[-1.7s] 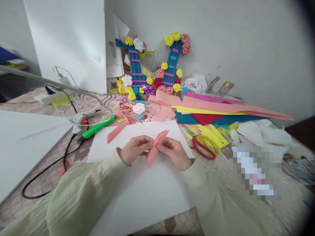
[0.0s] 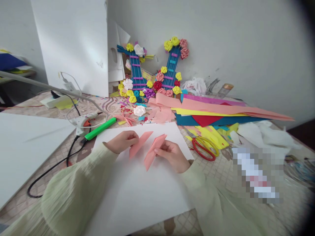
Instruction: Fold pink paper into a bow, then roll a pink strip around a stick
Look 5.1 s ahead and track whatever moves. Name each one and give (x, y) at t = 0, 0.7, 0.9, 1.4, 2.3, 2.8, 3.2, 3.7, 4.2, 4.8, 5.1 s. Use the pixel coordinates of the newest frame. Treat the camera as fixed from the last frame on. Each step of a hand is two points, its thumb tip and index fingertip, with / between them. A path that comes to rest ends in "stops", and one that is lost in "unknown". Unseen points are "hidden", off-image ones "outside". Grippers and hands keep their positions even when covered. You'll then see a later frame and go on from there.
folded pink paper stack (bow): (154, 151) (154, 150) (154, 150) (155, 150) (158, 140) (155, 146) stops
folded pink paper strip: (140, 143) (151, 143) hidden hidden hidden hidden hidden hidden hidden hidden hidden
left hand: (139, 141)/(137, 144) (152, 147)/(152, 145) (152, 148)/(153, 145) (153, 149)/(153, 146) (155, 147)/(153, 153) (147, 148)/(149, 147) (142, 147)/(144, 143) (143, 147)/(145, 144) (145, 148)/(149, 143) stops
right hand: (156, 151)/(154, 148) (156, 148)/(156, 147) (156, 148)/(157, 148) (156, 148)/(156, 145) (157, 145)/(158, 144) (160, 148)/(157, 143) (161, 146)/(159, 146) (162, 148)/(159, 144) (162, 148)/(158, 147) (161, 149)/(156, 138) (162, 148)/(158, 146)

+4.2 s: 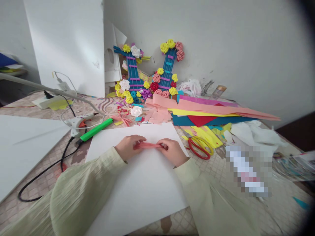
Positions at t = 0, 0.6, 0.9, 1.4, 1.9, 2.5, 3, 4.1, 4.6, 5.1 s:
folded pink paper stack (bow): (149, 146) (150, 146) (150, 146) (149, 149) (150, 149) (154, 148) (157, 145) (164, 159) stops
red-handled scissors: (196, 146) (196, 146) (196, 146) (196, 146) (196, 146) (196, 146) (196, 146) (197, 147) (207, 137) (200, 141)
left hand: (142, 148)/(146, 144) (141, 147)/(146, 145) (141, 148)/(146, 146) (144, 149)/(147, 149) (146, 150)/(146, 150) (148, 149)/(147, 150) (150, 148)/(150, 150) (158, 161)/(154, 161) (158, 160)/(155, 161) (157, 163)/(155, 162)
right hand: (159, 148)/(155, 147) (158, 149)/(152, 138) (158, 148)/(155, 146) (156, 151)/(155, 151) (154, 151)/(154, 150) (193, 126)/(191, 126) (164, 138)/(162, 131) (194, 144)/(194, 134) (201, 139)/(203, 127) (191, 134)/(187, 127)

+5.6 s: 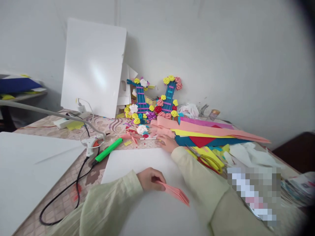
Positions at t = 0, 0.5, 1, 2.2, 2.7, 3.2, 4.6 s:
folded pink paper stack (bow): (174, 192) (173, 189) (173, 186) (173, 188) (173, 186) (170, 178) (169, 151)
white thread spool: hidden hidden (171, 135) (167, 176) (168, 174) (168, 169) (172, 166)
left hand: (166, 191)/(165, 188) (166, 189)/(164, 187) (166, 186)/(164, 185) (164, 186)/(167, 186) (165, 185)/(166, 185) (164, 179)/(164, 181) (171, 151)/(167, 152)
right hand: (158, 144)/(156, 138) (170, 137)/(170, 132) (171, 136)/(170, 137) (171, 173)/(171, 175) (173, 164)/(174, 168) (181, 162)/(179, 165) (175, 154)/(174, 155)

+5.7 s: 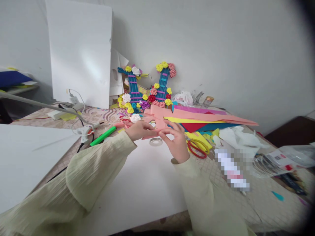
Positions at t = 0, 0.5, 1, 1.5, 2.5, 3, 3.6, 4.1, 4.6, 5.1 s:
folded pink paper stack (bow): (156, 133) (156, 133) (156, 130) (158, 128) (159, 129) (159, 129) (160, 129) (160, 127) (161, 137) (160, 140)
white thread spool: (156, 142) (157, 142) (158, 141) (161, 140) (159, 141) (160, 141) (160, 140) (160, 140) (160, 145) (160, 149)
left hand: (159, 132)/(156, 134) (159, 132)/(156, 134) (158, 130)/(156, 132) (161, 128)/(158, 131) (163, 130)/(160, 133) (163, 130)/(159, 133) (163, 129)/(160, 133) (160, 129)/(157, 132) (161, 138)/(159, 140) (158, 133)/(158, 141)
right hand: (160, 133)/(160, 135) (161, 132)/(159, 134) (161, 132)/(160, 133) (163, 130)/(162, 131) (164, 130)/(162, 130) (164, 130)/(163, 131) (165, 130)/(164, 129) (179, 129)/(181, 122) unknown

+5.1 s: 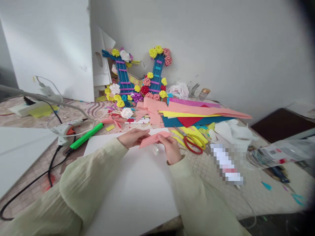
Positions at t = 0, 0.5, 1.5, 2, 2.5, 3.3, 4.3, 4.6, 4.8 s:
folded pink paper stack (bow): (155, 139) (154, 139) (152, 130) (153, 132) (154, 134) (155, 135) (157, 138) stops
left hand: (152, 131)/(153, 141) (154, 140)/(153, 140) (154, 131)/(151, 132) (154, 132)/(151, 133) (155, 134)/(153, 135) (156, 136)/(154, 137) (159, 140)/(157, 139) stops

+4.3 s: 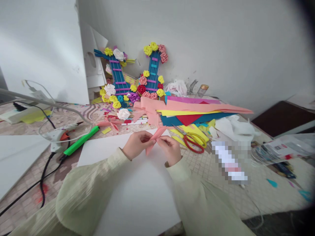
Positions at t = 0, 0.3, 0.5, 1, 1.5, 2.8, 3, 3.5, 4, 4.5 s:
white thread spool: hidden hidden hidden (171, 142) (169, 142) (172, 140) (171, 140) (168, 141) (162, 146) hidden
left hand: (157, 141)/(155, 141) (156, 142)/(155, 141) (155, 141)/(155, 141) (155, 140)/(152, 139) (155, 138)/(151, 138) (160, 142)/(159, 142) (158, 140)/(157, 142) (158, 140)/(156, 141) (153, 136)/(150, 138) (155, 139)/(152, 141)
right hand: (158, 139)/(157, 140) (158, 139)/(157, 140) (157, 140)/(157, 139) (169, 134)/(170, 134) (169, 134)/(167, 134) (164, 136)/(168, 134) (163, 137)/(167, 135) (159, 140)/(164, 136) (160, 139)/(158, 140) (160, 141)/(158, 139)

